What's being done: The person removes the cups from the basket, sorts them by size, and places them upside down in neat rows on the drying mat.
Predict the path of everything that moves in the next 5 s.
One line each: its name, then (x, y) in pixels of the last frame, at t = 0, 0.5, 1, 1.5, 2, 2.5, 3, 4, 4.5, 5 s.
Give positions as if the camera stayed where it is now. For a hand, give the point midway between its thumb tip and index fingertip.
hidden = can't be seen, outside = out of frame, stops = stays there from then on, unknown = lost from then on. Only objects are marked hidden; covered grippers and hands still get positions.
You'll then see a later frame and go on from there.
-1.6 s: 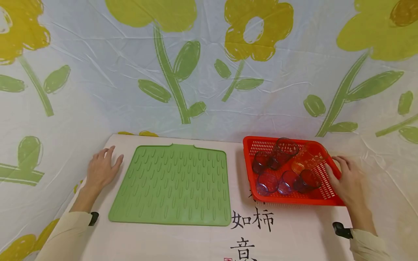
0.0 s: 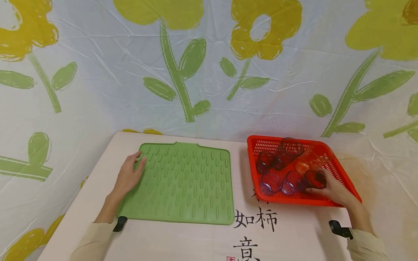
small dark green glass cup: (313, 180) (318, 174) (314, 167) (299, 159) (276, 154) (255, 154) (237, 156) (217, 161) (211, 161) (205, 168)
left hand: (144, 156) (150, 154) (161, 153) (174, 153) (185, 153) (198, 153) (212, 156) (217, 166) (205, 160) (207, 162)
right hand: (313, 181) (317, 174) (311, 165) (294, 157) (272, 151) (252, 152) (234, 155) (219, 156) (214, 160) (202, 169)

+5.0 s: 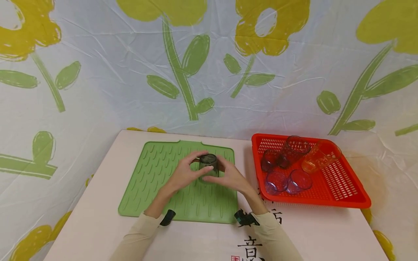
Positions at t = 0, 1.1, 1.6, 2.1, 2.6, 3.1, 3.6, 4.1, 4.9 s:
small dark green glass cup: (208, 167) (199, 152) (191, 148) (184, 146) (176, 149) (169, 150) (164, 151) stops
left hand: (210, 161) (173, 156) (156, 158) (143, 159) (142, 163) stops
right hand: (206, 168) (196, 150) (189, 147) (181, 145) (173, 148) (167, 148) (162, 150) (160, 152) (169, 157)

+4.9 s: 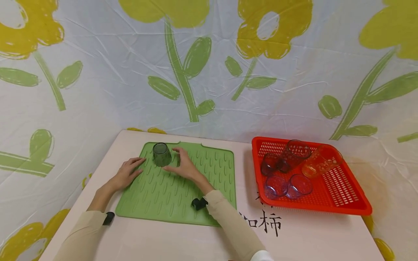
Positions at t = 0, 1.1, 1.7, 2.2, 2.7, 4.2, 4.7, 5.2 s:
small light blue glass cup: (298, 186) (298, 186) (298, 186) (298, 186) hidden (298, 185) (300, 182) (304, 174)
right hand: (169, 158) (191, 157) (217, 157) (246, 157) (274, 162) (295, 183) (299, 183) (299, 171)

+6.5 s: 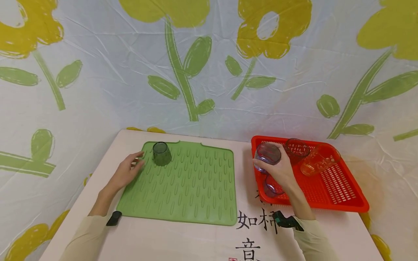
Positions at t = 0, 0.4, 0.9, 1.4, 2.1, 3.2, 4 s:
small light blue glass cup: (267, 156) (252, 153) (236, 153) (222, 154) (209, 155) (204, 156) (201, 159)
left hand: (143, 158) (149, 153) (164, 149) (184, 152) (201, 159) (197, 155) (205, 156)
right hand: (262, 152) (248, 150) (231, 149) (217, 150) (205, 150) (207, 149) (194, 161)

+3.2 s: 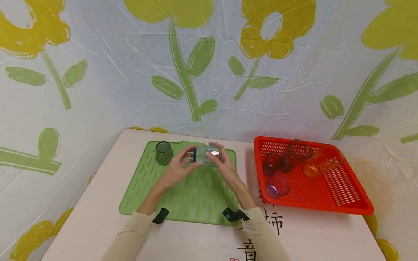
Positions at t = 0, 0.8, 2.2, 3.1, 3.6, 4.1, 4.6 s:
small light blue glass cup: (206, 156) (204, 159) (196, 151) (188, 153) stops
left hand: (199, 155) (208, 155) (160, 159) (144, 164) stops
right hand: (210, 149) (197, 161) (192, 150) (185, 151) (182, 152) (182, 152) (188, 154)

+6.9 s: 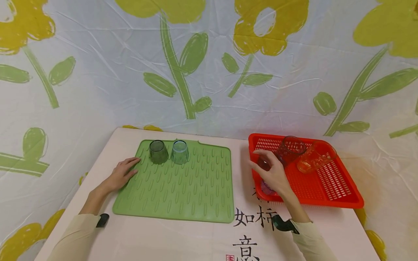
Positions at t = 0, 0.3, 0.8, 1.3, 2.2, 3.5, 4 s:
small purple glass cup: (267, 187) (267, 187) (267, 187) (272, 183) (275, 176) (262, 158) (245, 157)
left hand: (138, 166) (138, 166) (138, 166) (138, 166) (138, 166) (146, 152) (161, 151)
right hand: (254, 159) (262, 165) (266, 176) (267, 181) (270, 176) (256, 154) (239, 153)

